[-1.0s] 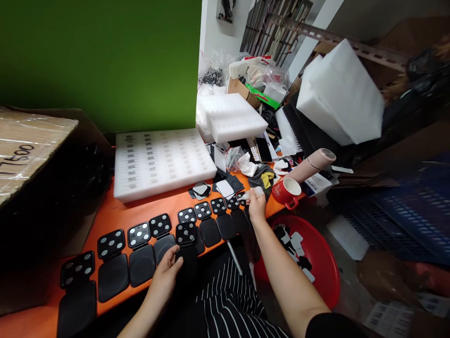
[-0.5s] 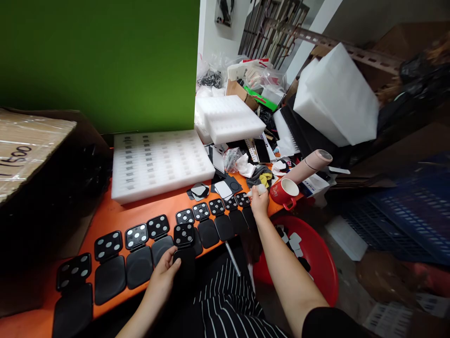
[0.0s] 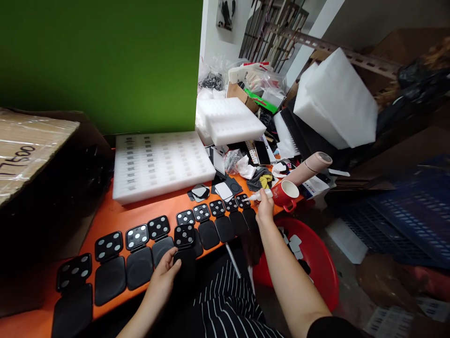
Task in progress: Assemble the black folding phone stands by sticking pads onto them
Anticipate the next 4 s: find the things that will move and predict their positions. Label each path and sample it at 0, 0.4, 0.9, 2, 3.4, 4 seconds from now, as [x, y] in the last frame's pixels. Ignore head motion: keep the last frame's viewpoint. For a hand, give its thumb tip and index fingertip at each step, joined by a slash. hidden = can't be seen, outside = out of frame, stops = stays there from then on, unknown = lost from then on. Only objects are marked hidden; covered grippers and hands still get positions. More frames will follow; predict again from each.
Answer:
black folding phone stand: [186, 248] [185, 247] [184, 247] [173, 281] [156, 282] [135, 284]
small white glue bottle: [261, 194] [244, 187] [236, 184] [164, 211] [144, 216] [117, 226]
left hand: [183, 257]/[180, 247] [181, 257]/[178, 247] [182, 257]/[179, 247] [168, 282]/[175, 280] [149, 285]/[157, 283] [127, 289]/[137, 282]
right hand: [260, 188]/[257, 192] [249, 181]/[243, 185] [242, 176]/[237, 180] [151, 213]/[156, 211] [126, 223]/[134, 219] [95, 235]/[105, 231]

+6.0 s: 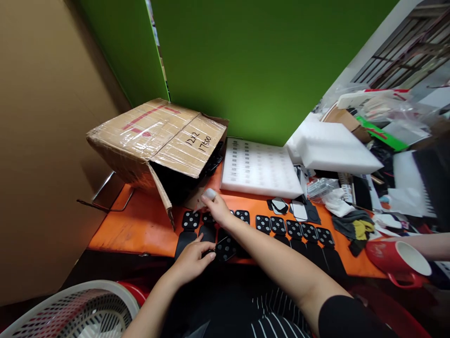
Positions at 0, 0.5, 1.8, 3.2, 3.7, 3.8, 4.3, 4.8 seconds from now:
black folding phone stand: [217, 253] [218, 246] [249, 244] [261, 249] [262, 249] [261, 248] [260, 249] [263, 238]
small white glue bottle: [208, 196] [256, 197] [260, 195] stops
plain black square pad: hidden hidden [281, 203] [258, 234] [259, 232] [257, 232] [257, 231] [267, 226]
left hand: [214, 254]/[220, 255] [217, 248]/[219, 245] [258, 246]/[253, 236] [268, 255]/[262, 236] [268, 240]/[263, 235] [268, 240]/[262, 233] [264, 236]/[258, 233] [248, 233]/[252, 239]
right hand: [202, 196]/[203, 198] [255, 191]/[253, 192] [288, 199]/[286, 201] [267, 232]/[267, 239] [265, 232]/[267, 234] [264, 232]/[264, 233] [260, 230]/[260, 238] [277, 221]/[274, 232]

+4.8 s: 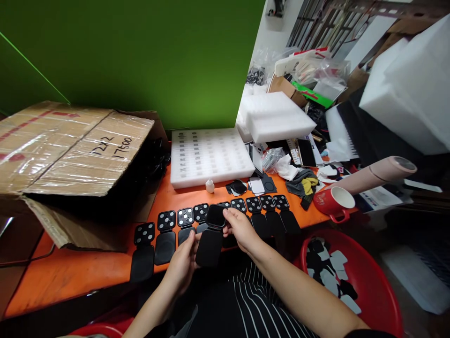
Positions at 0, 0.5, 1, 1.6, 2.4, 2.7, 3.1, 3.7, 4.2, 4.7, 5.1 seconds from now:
black folding phone stand: [213, 230] [189, 242] [194, 243] [204, 247] [205, 247] [205, 247] [199, 240] [196, 241] [182, 243] [179, 235] [171, 240]
small white glue bottle: [210, 186] [210, 186] [209, 191] [211, 198] [212, 198] [214, 198] [216, 203] [216, 201] [214, 189] [212, 184] [212, 184]
left hand: [196, 231]/[207, 233] [196, 245]/[195, 226] [202, 248]/[198, 228] [211, 253]/[207, 229] [212, 252]/[208, 230] [212, 251]/[207, 229] [207, 244]/[202, 225] [204, 245]/[200, 225] [189, 247]/[187, 227] [183, 236]/[184, 223] [177, 237]/[178, 226]
right hand: [222, 209]/[223, 220] [220, 192]/[216, 189] [208, 186]/[212, 183] [204, 193]/[206, 196] [206, 193]/[206, 196] [208, 192]/[209, 195] [210, 198]/[210, 203] [209, 195]/[211, 197] [213, 183]/[211, 183] [199, 166]/[196, 168] [192, 157]/[191, 160]

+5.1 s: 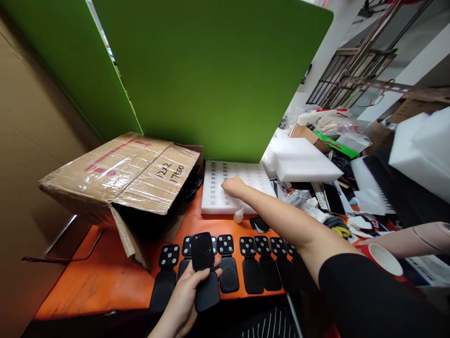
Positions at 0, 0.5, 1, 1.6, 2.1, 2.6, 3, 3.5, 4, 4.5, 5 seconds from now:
black folding phone stand: [205, 270] [223, 276] [241, 287] [240, 291] [240, 287] [237, 287] [240, 289] [266, 291] [256, 293] [253, 297] [263, 297]
silver metal ring: hidden [224, 248] [240, 258] [237, 262] [237, 258] [234, 258] [235, 261] [260, 262] [249, 256] [249, 261] [256, 267]
black cover pad with embossed circle: hidden hidden hidden hidden [291, 227] [290, 225] [292, 223] [284, 258] [277, 278] [303, 278] [322, 228]
white backing paper: hidden hidden hidden [280, 227] [280, 227] [280, 227] [281, 225] [266, 243] [264, 256] [280, 270] [314, 277]
left hand: [212, 269]/[210, 256] [230, 266]/[225, 249] [247, 268]/[244, 263] [248, 275]/[242, 269] [246, 274]/[243, 266] [243, 271]/[241, 265] [246, 273]/[246, 274] [268, 272]/[271, 270] [253, 267]/[261, 272] [255, 272]/[260, 278] [265, 279]/[267, 278]
right hand: [225, 188]/[225, 190] [229, 239]/[228, 241] [243, 250]/[247, 261] [289, 228]/[292, 221] [295, 236]/[288, 219] [290, 236]/[287, 217] [289, 236]/[288, 218] [287, 234]/[281, 235] [278, 277]/[265, 270] [311, 266]/[308, 266] [320, 272]/[320, 245]

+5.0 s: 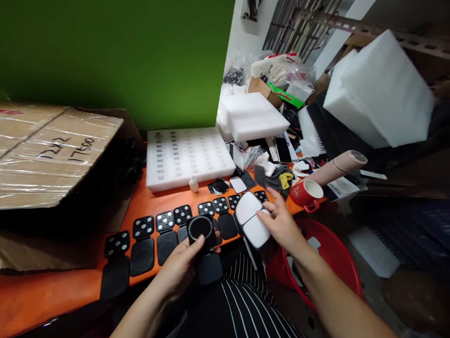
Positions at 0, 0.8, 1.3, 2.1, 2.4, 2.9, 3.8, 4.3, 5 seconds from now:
black folding phone stand: [206, 252] [213, 249] [213, 250] [213, 250] [213, 250] [213, 250] [210, 246] [209, 218] [210, 147]
silver metal ring: [200, 228] [213, 224] hidden hidden hidden hidden hidden hidden hidden
black cover pad with embossed circle: [261, 177] [248, 220] [213, 227] [213, 226] [213, 227] [212, 227] [209, 225] [216, 203] [216, 152]
left hand: [206, 236]/[213, 234] [220, 257]/[218, 235] [215, 262]/[214, 229] [214, 259]/[213, 229] [213, 260]/[214, 229] [214, 260]/[214, 229] [213, 236]/[209, 224] [197, 228]/[197, 219] [189, 253]/[194, 244]
right hand: [257, 215]/[260, 192] [257, 224]/[263, 214] [214, 225]/[218, 219] [214, 223]/[217, 217] [214, 224]/[216, 218] [214, 223]/[215, 218] [207, 226]/[211, 216] [221, 187]/[223, 198] [228, 179]/[226, 181]

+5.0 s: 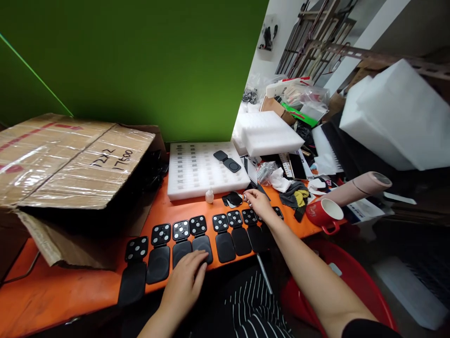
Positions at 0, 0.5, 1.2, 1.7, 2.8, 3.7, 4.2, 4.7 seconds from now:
plain black square pad: [234, 198] [233, 198] [284, 207] [279, 213] stops
left hand: [207, 264]/[211, 255] [222, 259]/[227, 249] [278, 260]/[279, 240] [291, 259]/[286, 230] [290, 258]/[286, 230] [289, 257]/[285, 233] [294, 259]/[288, 230] [275, 263]/[273, 236]
right hand: [244, 192]/[242, 195] [234, 202]/[237, 196] [286, 206]/[290, 212] [280, 211]/[285, 216] [279, 210]/[284, 214] [278, 223]/[270, 218] [269, 204]/[266, 204] [234, 201]/[235, 195]

